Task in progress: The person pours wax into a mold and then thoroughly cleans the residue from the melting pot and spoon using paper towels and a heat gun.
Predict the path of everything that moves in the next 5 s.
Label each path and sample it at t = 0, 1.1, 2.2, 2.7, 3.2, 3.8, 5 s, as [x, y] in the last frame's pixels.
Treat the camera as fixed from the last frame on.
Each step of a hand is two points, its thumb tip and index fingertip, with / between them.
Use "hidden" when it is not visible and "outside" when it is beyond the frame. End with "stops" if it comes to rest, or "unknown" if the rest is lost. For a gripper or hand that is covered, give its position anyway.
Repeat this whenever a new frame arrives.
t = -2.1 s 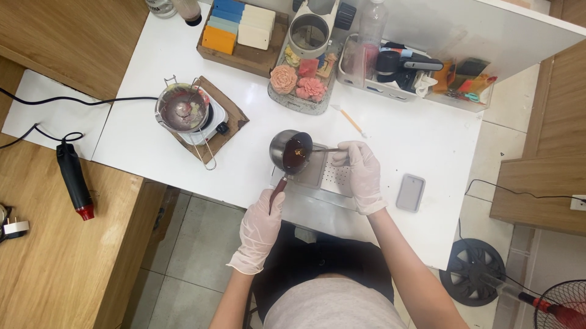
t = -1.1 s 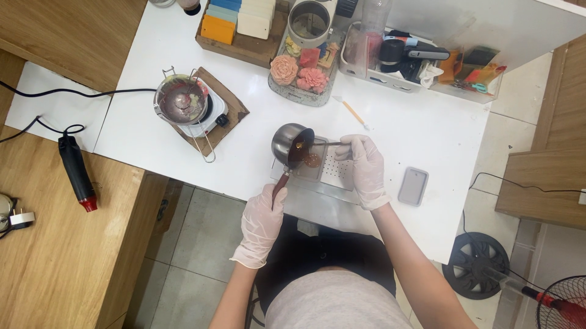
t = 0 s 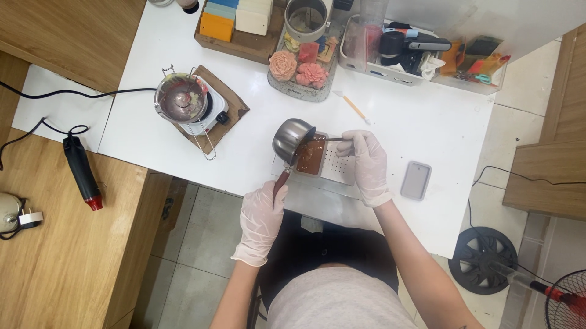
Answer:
small steel pot with wooden handle: [293, 141] [310, 141] stops
long gold spoon: [330, 139] [342, 140] [339, 150] stops
right hand: [356, 135]/[344, 138] [364, 144]/[350, 141] [370, 150]/[357, 150] [368, 152]/[356, 152] [363, 149]/[349, 146] [366, 153]/[353, 150] [366, 156]/[355, 153]

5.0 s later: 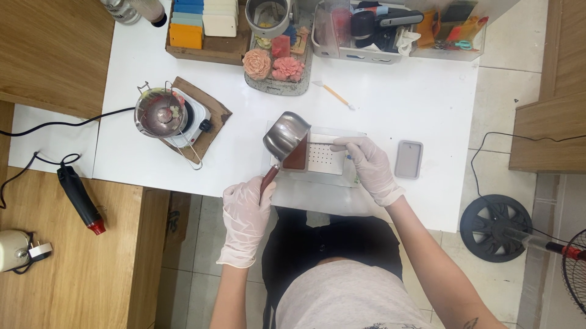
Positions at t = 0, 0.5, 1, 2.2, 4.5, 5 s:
small steel pot with wooden handle: [287, 136] [285, 134] [277, 136] [197, 175] hidden hidden
long gold spoon: [320, 143] [320, 146] [315, 127] [173, 182] hidden hidden
left hand: [273, 185]/[265, 181] [273, 185]/[264, 180] [270, 181]/[266, 184] [190, 234]/[215, 237] unknown
right hand: [349, 145]/[338, 143] [350, 145]/[339, 144] [350, 132]/[336, 127] [295, 251]/[283, 241] outside outside

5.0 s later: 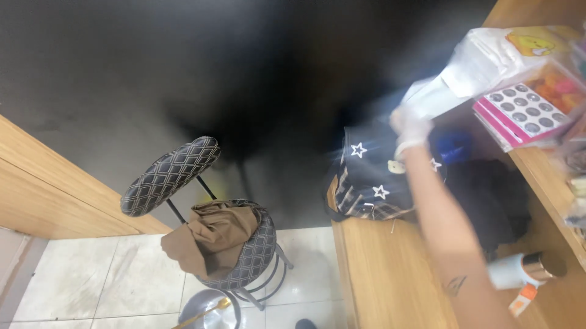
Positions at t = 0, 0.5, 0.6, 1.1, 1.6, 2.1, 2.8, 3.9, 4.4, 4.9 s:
white paper towel: [430, 96] [174, 322] outside outside hidden hidden hidden hidden hidden hidden
right hand: [417, 119]/[419, 116] [227, 321]/[219, 314] outside outside outside unknown

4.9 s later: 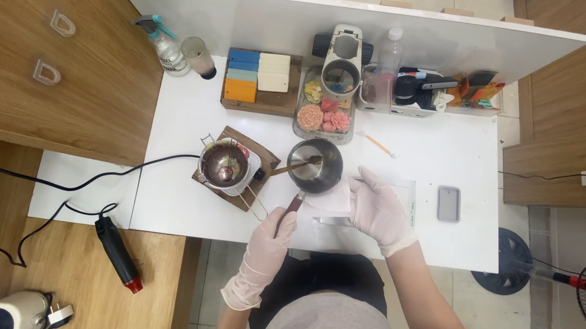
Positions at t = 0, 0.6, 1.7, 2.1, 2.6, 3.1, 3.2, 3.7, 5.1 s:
small steel pot with wooden handle: [315, 166] [323, 183] [359, 198] [376, 204] [330, 181] [251, 186] [211, 204] [151, 235] [284, 190]
long gold spoon: [295, 166] [306, 198] [342, 205] [360, 212] [323, 201] [262, 219] [267, 209] [234, 200] [237, 177]
white paper towel: [328, 199] [343, 210] [436, 241] [448, 321] [323, 291] [295, 319] [306, 306] [263, 219] [304, 216]
left hand: [295, 217]/[296, 222] [296, 235]/[298, 253] [323, 234]/[321, 249] [342, 241]/[339, 254] [330, 248]/[329, 247] [264, 243]/[271, 242] [231, 251]/[243, 251] [183, 279]/[199, 277] [281, 246]/[287, 238]
right hand: [360, 171]/[332, 179] [361, 166]/[326, 167] [460, 246]/[446, 228] [454, 302]/[454, 295] [314, 244]/[295, 240] [272, 268]/[260, 278] [280, 263]/[270, 274] [246, 207]/[242, 218] [312, 215]/[301, 210]

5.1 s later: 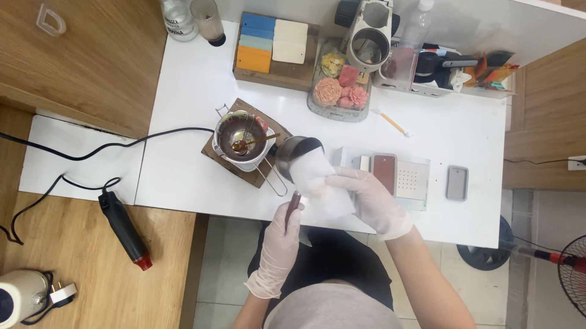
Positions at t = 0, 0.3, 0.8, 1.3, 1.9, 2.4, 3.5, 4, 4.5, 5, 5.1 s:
small steel pot with wooden handle: [298, 157] [300, 154] [308, 156] [309, 152] [318, 157] [321, 159] [327, 198] [337, 185] [312, 174] [312, 171] [316, 169]
white paper towel: [320, 183] [347, 175] [384, 179] [357, 150] [325, 177] [330, 180] [337, 199] [337, 200] [336, 183] [344, 177] [346, 176]
left hand: [296, 214]/[300, 206] [295, 213]/[304, 206] [301, 217]/[310, 211] [303, 212]/[310, 206] [313, 213]/[311, 203] [318, 209]/[312, 207] [296, 222]/[287, 242] [320, 223]/[319, 238] [335, 212]/[324, 196] [321, 207]/[314, 192] [322, 204]/[312, 185]
right hand: [330, 182]/[316, 177] [370, 170]/[346, 162] [390, 184]/[388, 165] [380, 158]/[375, 146] [327, 183]/[317, 177] [332, 180]/[324, 184] [357, 211]/[340, 204] [349, 215]/[333, 204] [339, 193]/[322, 193] [352, 159]/[329, 159] [351, 160]/[328, 159]

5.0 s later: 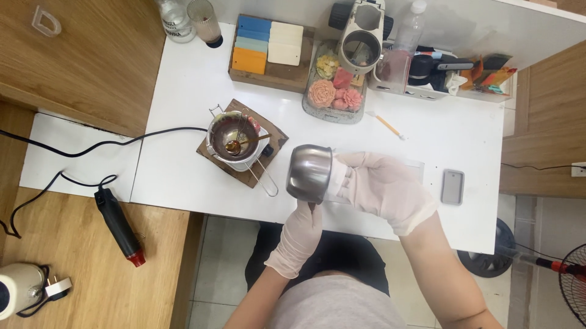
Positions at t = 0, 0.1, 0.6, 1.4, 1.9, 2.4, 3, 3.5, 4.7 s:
small steel pot with wooden handle: [309, 173] [313, 171] [301, 163] [305, 184] [305, 179] [305, 179] [301, 179] [294, 171] [294, 160]
white paper towel: [337, 178] [339, 177] [310, 174] [312, 176] [301, 189] [307, 189] [296, 174] [296, 164] [344, 178]
left hand: [317, 208]/[311, 193] [318, 205]/[308, 186] [307, 219]/[303, 213] [301, 233]/[295, 236] [299, 227]/[295, 232] [314, 236]/[315, 235] [300, 234]/[300, 221] [292, 225]/[293, 219] [295, 210]/[290, 217]
right hand: [346, 160]/[323, 160] [345, 161]/[323, 160] [322, 200]/[306, 189] [337, 189]/[320, 174] [309, 199]/[295, 192] [320, 214]/[305, 201] [305, 206]/[284, 184] [298, 205]/[287, 170] [370, 172]/[336, 164]

